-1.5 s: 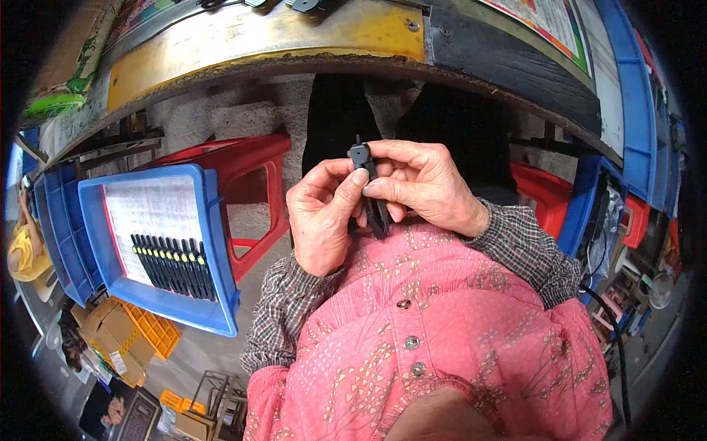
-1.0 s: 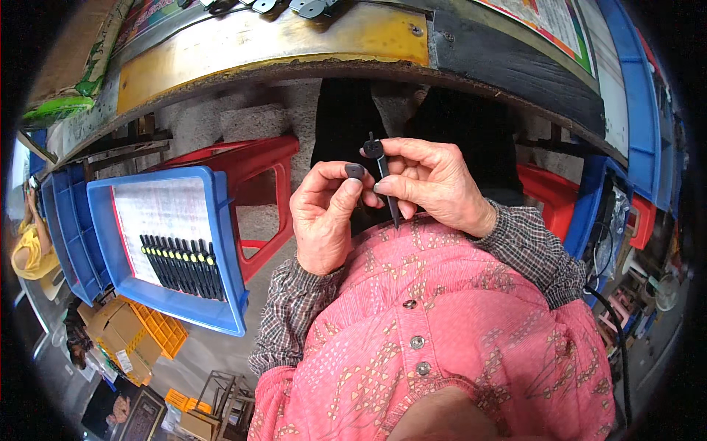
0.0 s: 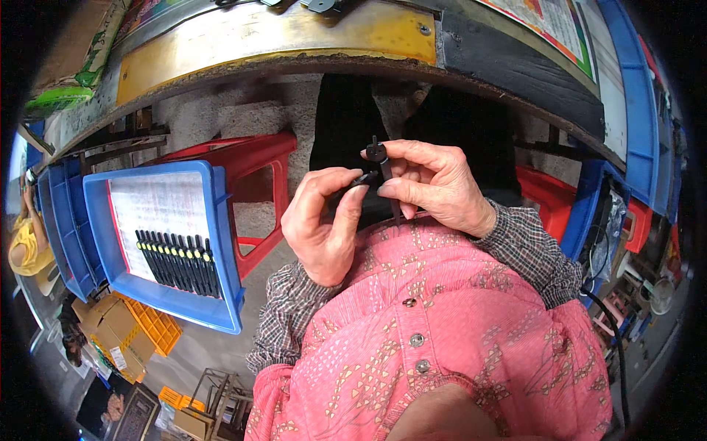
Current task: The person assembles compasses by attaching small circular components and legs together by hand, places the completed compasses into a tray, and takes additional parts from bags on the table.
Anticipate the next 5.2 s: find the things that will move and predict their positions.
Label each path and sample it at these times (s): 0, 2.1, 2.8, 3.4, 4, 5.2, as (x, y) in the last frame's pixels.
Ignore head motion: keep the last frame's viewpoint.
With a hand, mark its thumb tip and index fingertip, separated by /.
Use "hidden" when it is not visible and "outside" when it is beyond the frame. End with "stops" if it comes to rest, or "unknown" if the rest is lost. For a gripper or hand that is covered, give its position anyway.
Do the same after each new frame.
curved black compass leg: (360, 182) (375, 190) (376, 190) (377, 190) (377, 189) (334, 155)
left hand: (363, 192)/(353, 177) (369, 172)/(367, 172) (370, 174)/(368, 171) (373, 171)/(370, 169) (367, 171)/(365, 169) (364, 155)/(362, 151)
right hand: (385, 189)/(370, 153) (380, 184)/(364, 155) (380, 183)/(364, 156) (380, 186)/(364, 153) (380, 182)/(364, 155) (380, 194)/(368, 167)

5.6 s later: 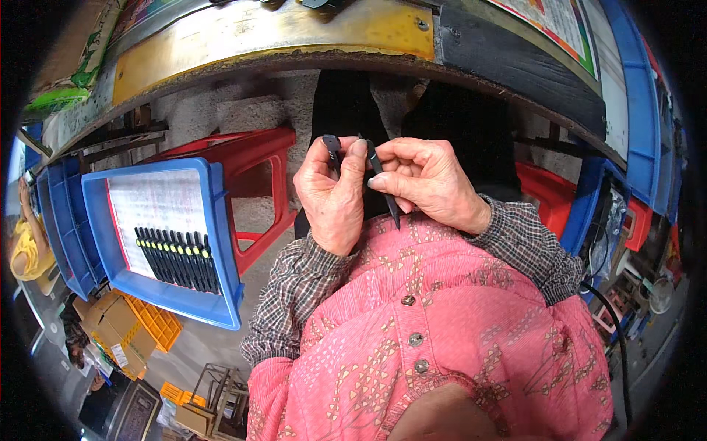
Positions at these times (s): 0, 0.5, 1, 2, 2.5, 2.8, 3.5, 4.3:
curved black compass leg: (334, 155) (338, 152) (332, 148) (365, 177) (368, 183) (370, 184) (372, 184) (379, 184)
left hand: (362, 147)/(359, 149) (364, 144)/(360, 146) (333, 150)/(340, 143) (365, 167)/(367, 162) (368, 161)/(369, 159) (369, 160)/(371, 157) (372, 162)/(370, 158) (375, 162)/(374, 167)
right hand: (376, 185)/(370, 167) (377, 178)/(373, 164) (381, 176)/(368, 153) (380, 179)/(367, 145) (378, 175)/(367, 145) unknown

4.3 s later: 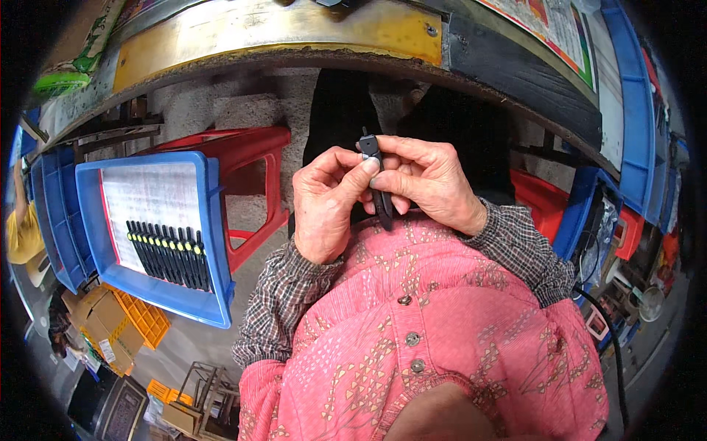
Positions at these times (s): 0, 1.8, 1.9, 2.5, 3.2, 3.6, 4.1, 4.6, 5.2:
straight black compass leg with pivot disc: (381, 184) (385, 179) (386, 180) (387, 181) (387, 186) (385, 182) (383, 178) (389, 167) (340, 137)
curved black compass leg: (374, 185) (381, 183) (382, 185) (382, 185) (383, 188) (380, 185) (379, 182) (384, 172) (335, 143)
left hand: (371, 164)/(371, 168) (389, 180)/(386, 176) (389, 181)/(387, 177) (387, 183)/(387, 180) (388, 187)/(391, 185) (386, 185)/(388, 181) (385, 182)/(386, 182) (392, 170)/(394, 169) (345, 138)/(349, 137)
right hand: (378, 181)/(364, 145) (389, 163)/(395, 165) (390, 165)/(396, 167) (396, 164)/(395, 167) (399, 159)/(388, 161) (397, 155)/(391, 157) (390, 167)/(395, 166) (400, 155)/(406, 157) (342, 120)/(365, 107)

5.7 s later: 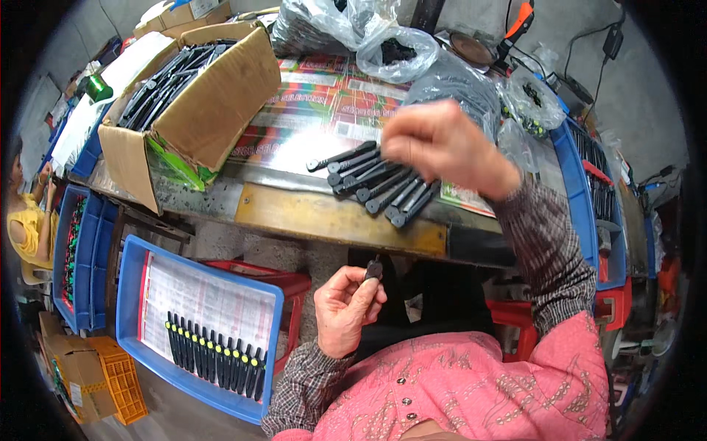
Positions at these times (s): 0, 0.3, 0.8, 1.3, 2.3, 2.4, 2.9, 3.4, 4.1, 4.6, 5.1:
straight black compass leg with pivot disc: (372, 279) (362, 280) (360, 280) (360, 278) hidden hidden (362, 288) (374, 295) (421, 319) (437, 320) (437, 320)
curved black compass leg: (370, 282) (359, 284) (358, 283) (358, 281) hidden hidden (359, 290) (372, 298) (419, 322) (434, 322) (434, 322)
round black compass head with stem: hidden hidden hidden hidden (385, 20) (387, 16) outside (397, 60) (463, 286) (459, 296) (459, 296)
left hand: (374, 282)/(376, 280) (363, 282)/(364, 281) stops
right hand: (389, 146)/(393, 147) (359, 10)/(360, 8) outside/(345, 6) outside/(342, 2) (392, 5)/(385, 6) (394, 2)/(388, 3) outside (413, 50)/(400, 49) (472, 280)/(463, 275) (467, 291)/(460, 286) (467, 291)/(458, 286)

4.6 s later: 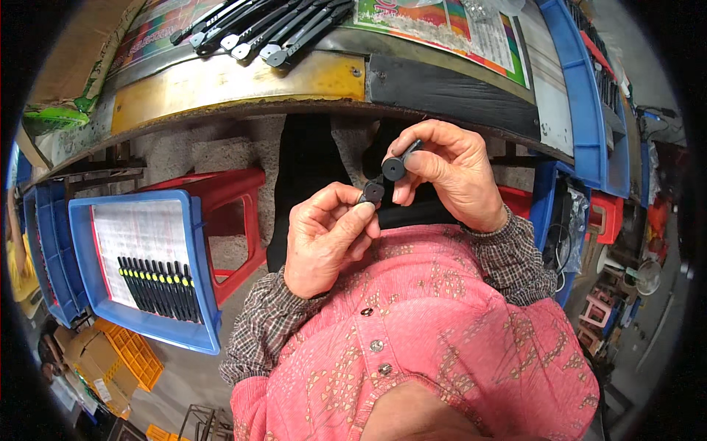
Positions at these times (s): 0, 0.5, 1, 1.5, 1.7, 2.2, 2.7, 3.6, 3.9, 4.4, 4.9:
straight black compass leg with pivot disc: (370, 202) (372, 203) (375, 204) (376, 213) (376, 213) (375, 213) (369, 216) (367, 213) (367, 212) (360, 207) (358, 199)
curved black compass leg: (367, 205) (369, 206) (371, 206) (363, 221) (364, 223) (364, 221) (366, 219) (363, 217) (363, 216) (357, 210) (355, 202)
round black compass head with stem: (398, 164) (401, 164) (393, 176) (398, 193) (396, 194) (392, 198) (375, 198) (371, 196) (369, 195) (366, 189) (366, 176)
right hand: (408, 155)/(397, 149) (412, 157)/(399, 150) (405, 167)/(390, 162) (408, 186)/(397, 180) (410, 189)/(400, 184) (403, 193)/(393, 189) (380, 181)/(372, 186) (375, 182)/(367, 186) (373, 180)/(365, 185) (377, 182)/(367, 172) (461, 91)/(463, 81)

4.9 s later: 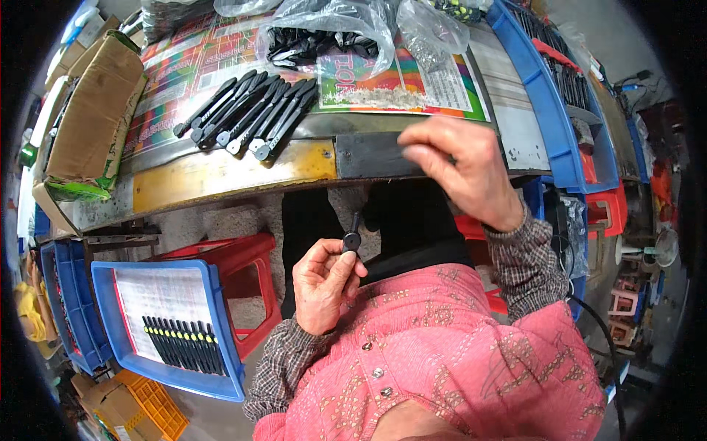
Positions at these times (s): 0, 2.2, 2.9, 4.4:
tiny metal screw: hidden (393, 189) (356, 240) hidden
right hand: (413, 152)/(414, 142) (405, 190)/(403, 178) (365, 241)/(363, 234) (352, 235)/(353, 237)

